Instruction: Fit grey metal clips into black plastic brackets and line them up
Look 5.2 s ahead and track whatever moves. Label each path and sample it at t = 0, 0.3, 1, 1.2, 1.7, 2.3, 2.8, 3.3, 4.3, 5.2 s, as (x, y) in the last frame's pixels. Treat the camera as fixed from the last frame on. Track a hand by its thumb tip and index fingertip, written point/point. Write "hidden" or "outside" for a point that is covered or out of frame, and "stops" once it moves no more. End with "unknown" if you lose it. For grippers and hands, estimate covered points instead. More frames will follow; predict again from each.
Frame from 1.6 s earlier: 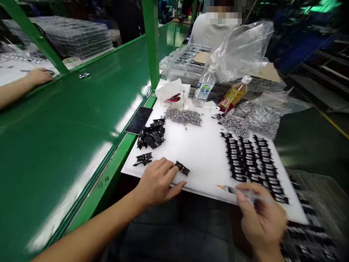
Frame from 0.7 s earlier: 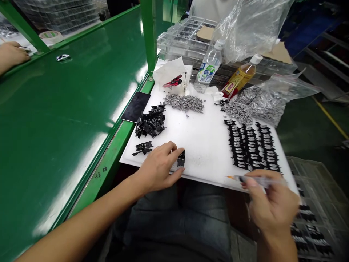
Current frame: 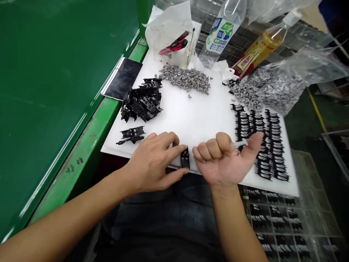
clear syringe with orange needle tip: (232, 146) (223, 152) (222, 154) (223, 154) (223, 155) (223, 154) (223, 155) (224, 157) stops
right hand: (270, 130)/(233, 156) (251, 136)/(229, 160) (247, 137)/(229, 161) (247, 137)/(228, 161) (248, 139)/(229, 163) (250, 140)/(230, 164) (251, 142)/(230, 165) (252, 143)/(231, 165) (255, 145)/(230, 168) (258, 147)/(231, 168)

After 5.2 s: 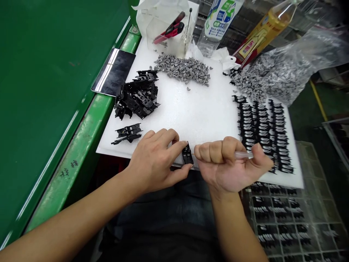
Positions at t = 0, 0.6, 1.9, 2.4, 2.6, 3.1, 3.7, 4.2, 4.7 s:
clear syringe with orange needle tip: (229, 154) (229, 155) (230, 152) (223, 146) (223, 147) (222, 147) (223, 149) stops
right hand: (265, 141)/(235, 164) (264, 142)/(234, 165) (274, 135)/(234, 161) (245, 128)/(229, 155) (245, 130)/(229, 156) (247, 130)/(228, 157) (250, 131)/(230, 159) (251, 132)/(230, 159) (252, 133)/(231, 160)

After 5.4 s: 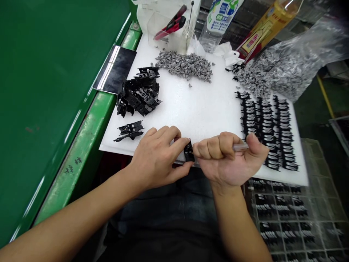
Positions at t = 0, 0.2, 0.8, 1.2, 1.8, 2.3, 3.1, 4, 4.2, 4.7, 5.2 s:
clear syringe with orange needle tip: (227, 148) (226, 148) (229, 150) (226, 150) (227, 151) (240, 136) (177, 97) stops
small grey metal clip: hidden hidden hidden hidden hidden hidden hidden (198, 138) (196, 148) (189, 152) (188, 152)
right hand: (255, 130)/(234, 158) (256, 131)/(234, 158) (261, 135)/(232, 162) (256, 136)/(232, 161) (258, 134)/(232, 160) (316, 106)/(252, 142) (188, 84)/(185, 85) (203, 138)/(200, 140) (200, 147)/(200, 151) (195, 151)/(190, 154) (195, 151)/(194, 157)

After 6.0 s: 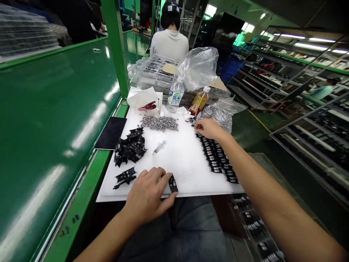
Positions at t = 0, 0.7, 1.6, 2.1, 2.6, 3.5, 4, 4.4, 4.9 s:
small grey metal clip: (195, 128) (181, 172) (173, 185) hidden hidden hidden hidden hidden hidden
left hand: (173, 191)/(171, 176) (176, 194)/(172, 178) (177, 195)/(172, 179) (171, 193)/(178, 176) (170, 185)/(173, 181) stops
right hand: (193, 129)/(196, 128) (185, 172)/(183, 173) (177, 184)/(173, 188) (184, 180)/(178, 169) (186, 183)/(175, 176) (187, 182)/(173, 177) (186, 185)/(175, 181) (187, 183)/(173, 178) (186, 182)/(176, 174)

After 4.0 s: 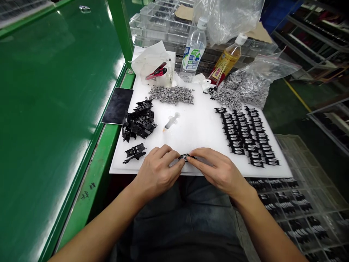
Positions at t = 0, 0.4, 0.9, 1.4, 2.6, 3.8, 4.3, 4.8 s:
clear syringe with orange needle tip: (172, 122) (172, 122) (172, 122) (172, 122) (172, 122) (172, 122) (220, 132) (244, 150)
black plastic bracket: (184, 157) (185, 158) (187, 157) (186, 157) (185, 157) (240, 160) stops
black plastic bracket: (135, 150) (135, 150) (135, 150) (135, 150) (135, 150) hidden (142, 149) (183, 163)
left hand: (182, 164)/(186, 160) (181, 164)/(185, 160) (181, 163)/(186, 159) (182, 164)/(186, 161) (179, 163)/(185, 158) (135, 160)/(143, 164) (146, 164)/(154, 166) (188, 174)/(183, 154)
right hand: (199, 164)/(186, 160) (199, 162)/(184, 156) (199, 161)/(187, 152) (199, 161)/(185, 155) (196, 160)/(190, 154) (176, 140)/(177, 123) (219, 131)/(216, 132) (233, 150)/(231, 150)

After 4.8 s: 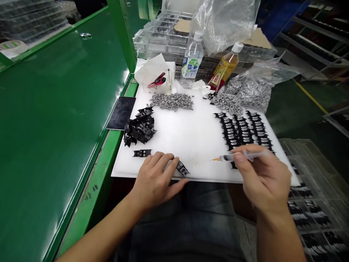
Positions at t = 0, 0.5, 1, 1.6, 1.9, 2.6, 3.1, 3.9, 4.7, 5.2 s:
clear syringe with orange needle tip: (240, 156) (222, 159) (242, 167) (239, 173) (236, 169) (264, 172) (212, 151) (209, 156) (210, 158) (211, 159)
black plastic bracket: (182, 168) (171, 156) (176, 154) (180, 161) (179, 164) (181, 168) stops
left hand: (185, 179)/(180, 160) (167, 155)/(170, 146) (174, 162)/(172, 147) (183, 169)/(181, 153) (183, 175)/(187, 167) (182, 175)/(180, 158) stops
right hand: (228, 156)/(226, 156) (216, 161)/(217, 163) (231, 164)/(230, 164) (231, 172)/(229, 171) (230, 172)/(231, 171) (252, 168)/(249, 171) (232, 134)/(213, 157) (229, 138)/(210, 163) (225, 142)/(212, 165) (223, 147)/(214, 167)

